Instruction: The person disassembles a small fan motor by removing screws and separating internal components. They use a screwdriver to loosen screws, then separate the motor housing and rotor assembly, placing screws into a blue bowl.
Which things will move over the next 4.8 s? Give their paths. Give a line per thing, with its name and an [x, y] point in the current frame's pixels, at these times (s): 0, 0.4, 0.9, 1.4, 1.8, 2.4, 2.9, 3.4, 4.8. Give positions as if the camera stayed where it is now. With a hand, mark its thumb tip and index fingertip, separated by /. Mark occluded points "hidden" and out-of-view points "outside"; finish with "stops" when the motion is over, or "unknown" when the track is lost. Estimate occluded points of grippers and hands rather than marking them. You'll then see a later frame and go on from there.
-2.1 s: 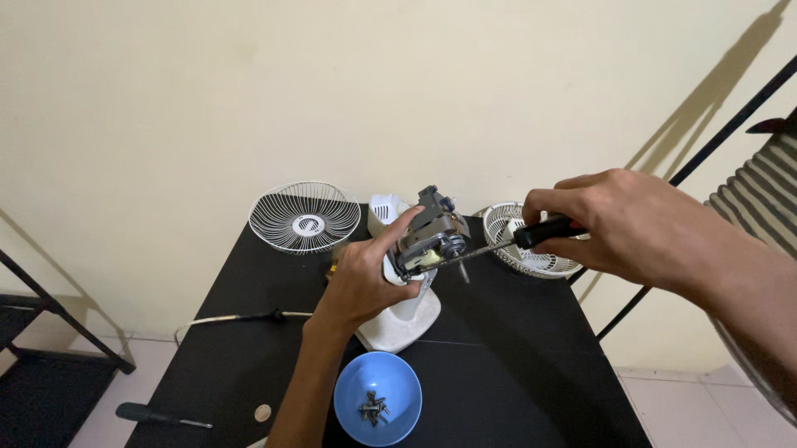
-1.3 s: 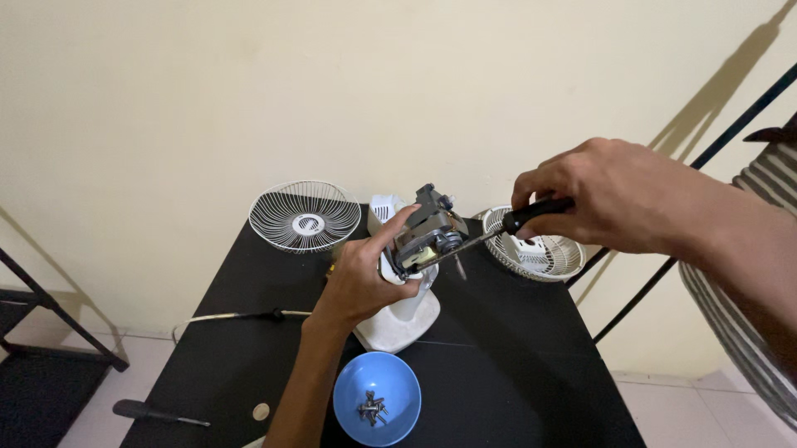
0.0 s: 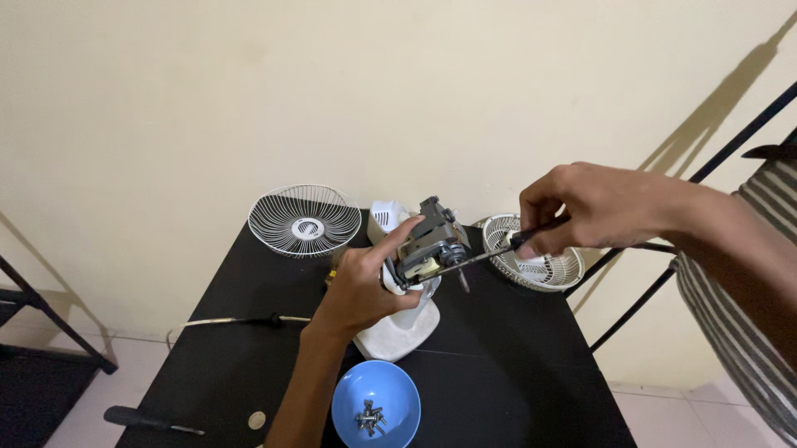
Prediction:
long black-handled screwdriver: [506, 248] [505, 251] [496, 241] [502, 250] [500, 250] [504, 250] [503, 239] [503, 237] [490, 203]
left hand: [418, 293]/[419, 214] [419, 295]/[420, 217] [411, 295]/[410, 214] [415, 295]/[419, 217] [415, 297]/[420, 219] [417, 296]/[422, 217] [415, 298]/[418, 212] [415, 296]/[420, 219] [415, 307]/[410, 201]
right hand: [520, 258]/[537, 243] [532, 259]/[538, 240] [520, 260]/[516, 223] [521, 263]/[527, 237] [519, 260]/[536, 247] [521, 259]/[534, 247] [523, 252]/[532, 231] [529, 260]/[544, 236] [465, 284]/[464, 241]

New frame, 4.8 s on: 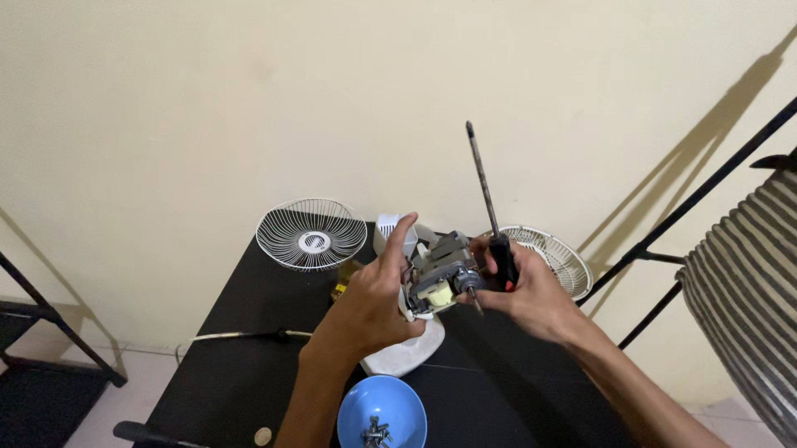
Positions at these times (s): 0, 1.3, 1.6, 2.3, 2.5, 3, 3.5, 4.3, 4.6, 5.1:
long black-handled screwdriver: [492, 218] [487, 220] [484, 219] [479, 244] [478, 245] [505, 257] [510, 299] [500, 293] stops
left hand: [419, 323]/[411, 218] [409, 288]/[398, 255] [412, 283]/[394, 260] [398, 294]/[395, 261] [395, 294]/[394, 265] [408, 293]/[396, 261] [407, 291]/[393, 265] [407, 293]/[391, 262] [403, 295]/[391, 262] [402, 292]/[390, 272]
right hand: [468, 300]/[467, 256] [460, 294]/[472, 259] [456, 294]/[467, 259] [454, 314]/[481, 302] [454, 315]/[461, 287] [503, 307]/[527, 314] [539, 318]/[552, 306] [526, 309]/[531, 292] [528, 320]/[531, 291] [522, 316]/[537, 300]

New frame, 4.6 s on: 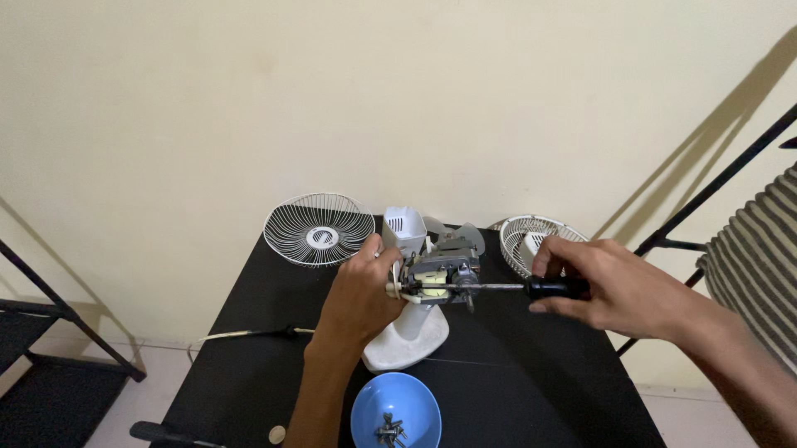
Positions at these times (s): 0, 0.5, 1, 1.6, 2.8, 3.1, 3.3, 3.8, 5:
right hand: [543, 312]/[545, 282] [536, 309]/[551, 292] [542, 300]/[549, 284] [533, 299]/[532, 273] [538, 300]/[529, 270] [539, 302]/[538, 284] [536, 307]/[543, 279] [538, 301]/[545, 290] [540, 298]/[537, 275]

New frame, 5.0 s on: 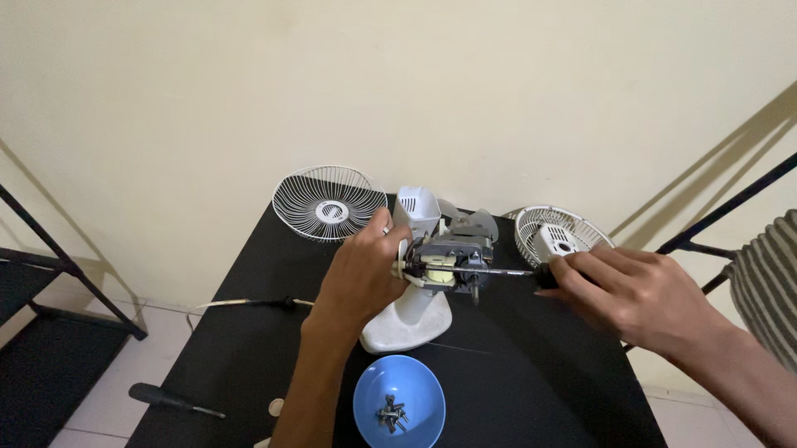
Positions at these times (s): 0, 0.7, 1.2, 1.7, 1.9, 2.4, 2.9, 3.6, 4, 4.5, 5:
right hand: [558, 293]/[556, 268] [558, 289]/[555, 260] [556, 304]/[558, 279] [555, 301]/[564, 290] [548, 310]/[562, 283] [547, 303]/[565, 290] [551, 295]/[545, 257] [547, 298]/[550, 270] [542, 295]/[566, 296] [542, 305]/[549, 284] [546, 298]/[546, 268]

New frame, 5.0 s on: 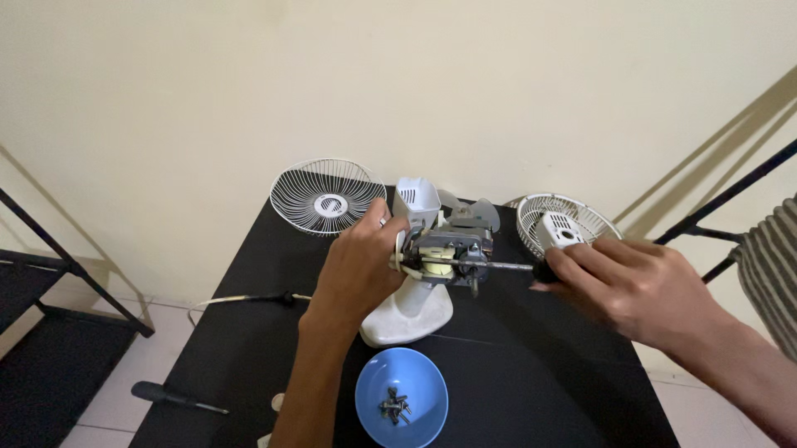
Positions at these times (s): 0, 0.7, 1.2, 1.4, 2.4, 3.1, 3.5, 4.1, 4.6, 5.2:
long black-handled screwdriver: [517, 266] [518, 270] [518, 274] [519, 268] [517, 271] [516, 274] [516, 272] [516, 271] [515, 279] [547, 223]
right hand: [549, 290]/[548, 259] [552, 292]/[557, 269] [549, 306]/[567, 285] [550, 293]/[545, 259] [562, 290]/[544, 256] [537, 299]/[545, 268] [536, 296]/[538, 265] [534, 290]/[542, 277] [527, 296]/[536, 277] [559, 264]/[538, 294]

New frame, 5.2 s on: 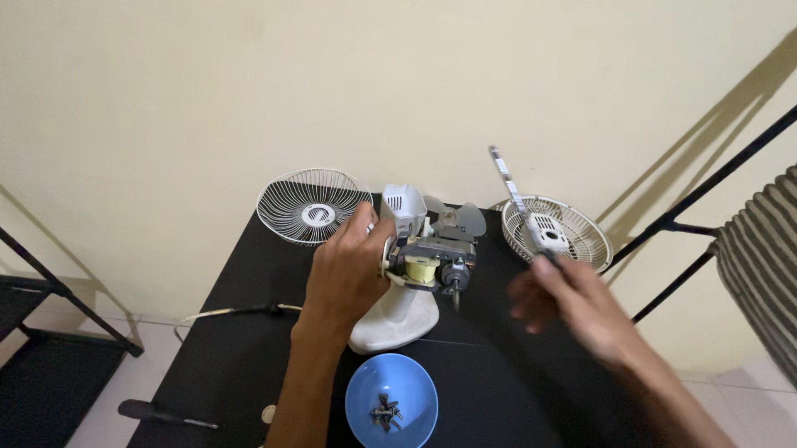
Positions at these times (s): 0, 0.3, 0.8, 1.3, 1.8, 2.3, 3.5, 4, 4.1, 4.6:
long black-handled screwdriver: [527, 219] [488, 222] [503, 244] [528, 227] [534, 208] [547, 204] [543, 211] [553, 211] [552, 212] [558, 220]
grey metal fan motor: [437, 260] [442, 261] [451, 268] [472, 253] [477, 250] [490, 241] [481, 250] [491, 249] [490, 249] [498, 255]
white plastic fan stand: [396, 317] [402, 319] [407, 317] [415, 319] [420, 322] [433, 321] [422, 319] [433, 317] stops
left hand: [384, 249]/[387, 231] [393, 254]/[401, 226] [403, 279]/[407, 244] [431, 264]/[423, 263] [442, 268]/[432, 268] [466, 289]/[454, 277] [453, 263]/[445, 248] [453, 253]/[446, 250] [459, 254]/[452, 247] [470, 276]/[464, 254]
right hand: [540, 258]/[522, 288] [471, 245]/[457, 273] [460, 264]/[460, 278] [483, 261]/[482, 248] [489, 270]/[493, 227] [489, 265]/[507, 238] [493, 283]/[526, 264] [500, 272]/[535, 259] [499, 271]/[535, 260] [511, 277]/[536, 263]

